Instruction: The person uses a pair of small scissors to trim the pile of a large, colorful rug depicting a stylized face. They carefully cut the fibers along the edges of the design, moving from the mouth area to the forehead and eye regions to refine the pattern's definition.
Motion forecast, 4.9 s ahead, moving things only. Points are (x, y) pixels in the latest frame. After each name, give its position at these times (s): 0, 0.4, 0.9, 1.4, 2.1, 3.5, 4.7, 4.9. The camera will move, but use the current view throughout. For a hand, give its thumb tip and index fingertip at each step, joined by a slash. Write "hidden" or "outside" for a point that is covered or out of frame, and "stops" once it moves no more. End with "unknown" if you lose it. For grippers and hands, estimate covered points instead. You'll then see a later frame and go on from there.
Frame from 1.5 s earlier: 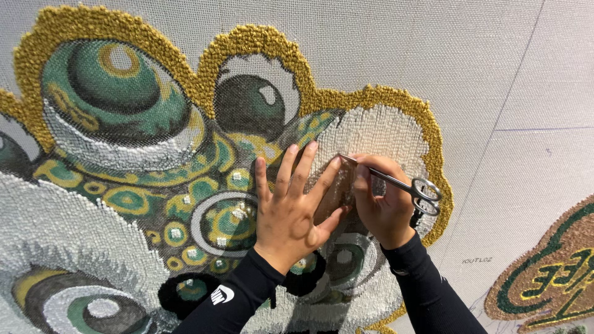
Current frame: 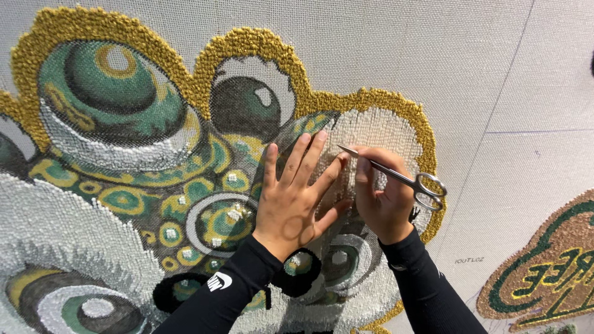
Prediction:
small metal scissors: (394, 174) (384, 172) (389, 176) (379, 185) (378, 181) (373, 179) (369, 183) (360, 180)
left hand: (344, 209)/(343, 154) (342, 206)/(341, 155) (339, 208)/(337, 157) (335, 212)/(334, 164) (328, 215)/(321, 164) (324, 213)/(320, 165) (325, 215)/(317, 165) (321, 220)/(317, 167)
right hand: (362, 164)/(365, 152) (353, 160)/(354, 151) (357, 162)/(360, 153) (346, 169)/(347, 163) (346, 168)/(348, 162) (341, 166)/(341, 161) (337, 169)/(338, 164) (330, 168)/(330, 163)

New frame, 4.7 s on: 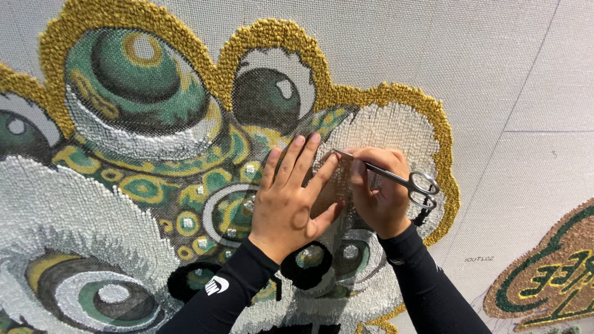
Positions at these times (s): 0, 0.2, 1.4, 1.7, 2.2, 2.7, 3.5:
small metal scissors: (390, 175) (381, 172) (388, 176) (384, 176) (378, 174) (384, 180) (386, 183)
right hand: (357, 160)/(359, 154) (349, 159)/(350, 154) (356, 160)/(356, 154) (353, 158)/(355, 154) (345, 161)/(346, 155) (352, 163)/(353, 160) (354, 167)/(357, 162)

